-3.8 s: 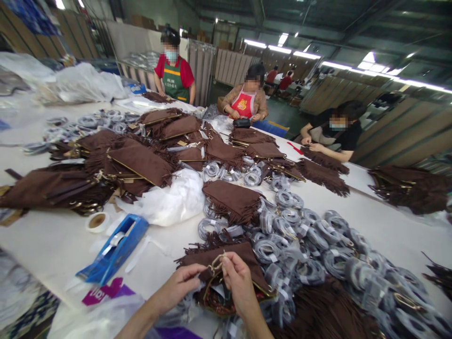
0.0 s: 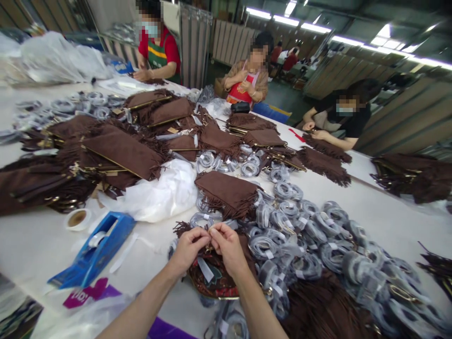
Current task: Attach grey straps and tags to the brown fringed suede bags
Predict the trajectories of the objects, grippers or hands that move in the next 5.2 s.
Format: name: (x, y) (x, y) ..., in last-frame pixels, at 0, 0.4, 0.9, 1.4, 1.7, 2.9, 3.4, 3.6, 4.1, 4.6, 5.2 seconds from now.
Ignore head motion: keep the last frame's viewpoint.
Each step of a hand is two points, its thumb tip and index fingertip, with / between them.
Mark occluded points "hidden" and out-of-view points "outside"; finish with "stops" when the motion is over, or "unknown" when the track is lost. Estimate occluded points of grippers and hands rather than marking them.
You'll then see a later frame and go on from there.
brown fringed suede bag: (215, 266) (215, 269) (218, 266) (216, 263) (219, 264) (212, 270) (203, 270) (211, 279) (205, 301) (195, 333) (204, 314)
coiled grey strap with gold clasp: (174, 250) (174, 250) (173, 249) (172, 250) (172, 250) (165, 263) (197, 308) (194, 284) (199, 291) (186, 321) (205, 292)
left hand: (210, 238)/(211, 245) (204, 236)/(204, 244) (205, 247)/(203, 257) (206, 245)/(204, 258) (207, 247)/(203, 261) (157, 256)/(160, 254) (194, 302)/(197, 284) (206, 265)/(207, 265) (174, 290)/(176, 295) (149, 322)/(146, 321) (161, 304)/(160, 295)
right hand: (211, 230)/(212, 235) (216, 236)/(217, 234) (213, 244)/(211, 244) (209, 246)/(208, 249) (209, 247)/(208, 253) (229, 260)/(228, 267) (216, 259)/(214, 268) (209, 284)/(207, 289) (233, 283)/(227, 289) (225, 285)/(224, 300) (167, 298)/(156, 297)

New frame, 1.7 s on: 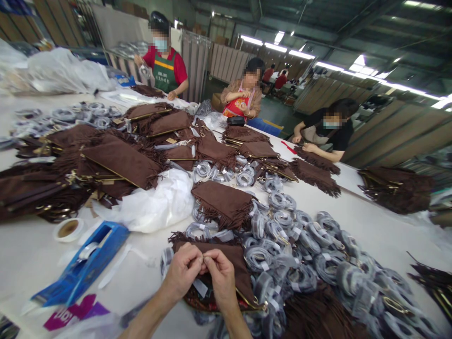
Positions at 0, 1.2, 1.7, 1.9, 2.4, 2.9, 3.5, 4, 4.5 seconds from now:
brown fringed suede bag: (214, 275) (207, 283) (198, 282) (206, 291) (200, 315) outside (198, 330) (195, 326) (196, 314)
coiled grey strap with gold clasp: (167, 261) (158, 276) (191, 324) (189, 298) (194, 304) (180, 336) (199, 306) (192, 309) (190, 302)
left hand: (202, 257)/(199, 272) (151, 268)/(154, 266) (188, 317)/(192, 298) (201, 278)/(202, 277) (168, 303)/(169, 309) (142, 338)/(138, 337) (154, 319)/(153, 310) (154, 290)/(151, 298) (152, 302)/(161, 286)
right hand: (205, 257)/(203, 263) (224, 272)/(224, 279) (211, 271)/(209, 280) (204, 296)/(202, 303) (228, 295)/(222, 301) (220, 296)/(219, 312) (159, 314)/(148, 313) outside/(165, 335) (187, 336)/(175, 328)

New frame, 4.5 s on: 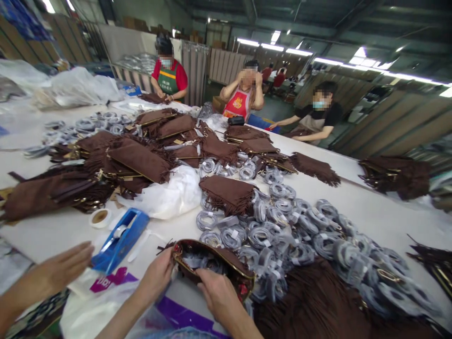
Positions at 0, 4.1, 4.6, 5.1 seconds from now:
brown fringed suede bag: (212, 271) (154, 119) stops
brown fringed suede bag: (227, 193) (231, 190) (223, 250) (206, 266)
left hand: (177, 262)/(183, 252) (213, 182)/(218, 182) (194, 251)/(204, 249) (188, 240)/(184, 235)

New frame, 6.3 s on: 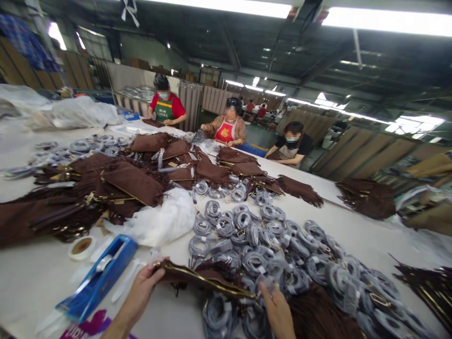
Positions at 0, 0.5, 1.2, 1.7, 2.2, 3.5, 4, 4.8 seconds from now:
brown fringed suede bag: (208, 281) (201, 286) (200, 288) (205, 284) (201, 283) (201, 283) (201, 283) (210, 276)
left hand: (167, 268)/(170, 261) (172, 274)/(176, 263) (140, 298)/(155, 277) (138, 264)/(146, 265) (135, 265)/(145, 261) unknown
right hand: (259, 283)/(253, 288) (199, 307)/(196, 303) (196, 307)/(192, 308) (209, 295)/(205, 299) (161, 250)/(158, 248) unknown

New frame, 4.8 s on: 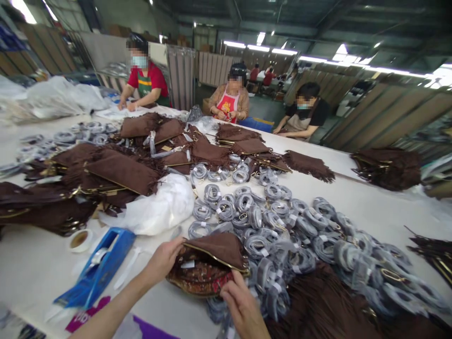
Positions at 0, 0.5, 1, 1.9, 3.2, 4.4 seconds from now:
brown fringed suede bag: (208, 264) (209, 274) (212, 281) (202, 280) (199, 270) (198, 284)
left hand: (182, 246)/(183, 255) (182, 262)/(183, 270) (178, 272)/(186, 265) (185, 278)/(190, 280) (203, 226)/(206, 232) (182, 289)/(193, 283)
right hand: (226, 290)/(222, 301) (191, 306)/(193, 317) (180, 285)/(184, 298) (193, 293)/(193, 306) (196, 278)/(195, 287) (194, 273)/(198, 278)

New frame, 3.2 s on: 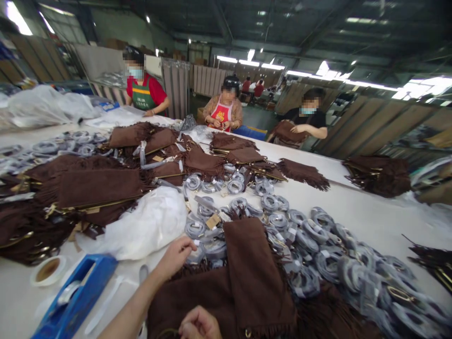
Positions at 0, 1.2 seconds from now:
brown fringed suede bag: (191, 301) (186, 326)
left hand: (195, 249)/(198, 255) (169, 332)/(183, 322)
right hand: (185, 317)/(185, 326) (183, 312)/(188, 315)

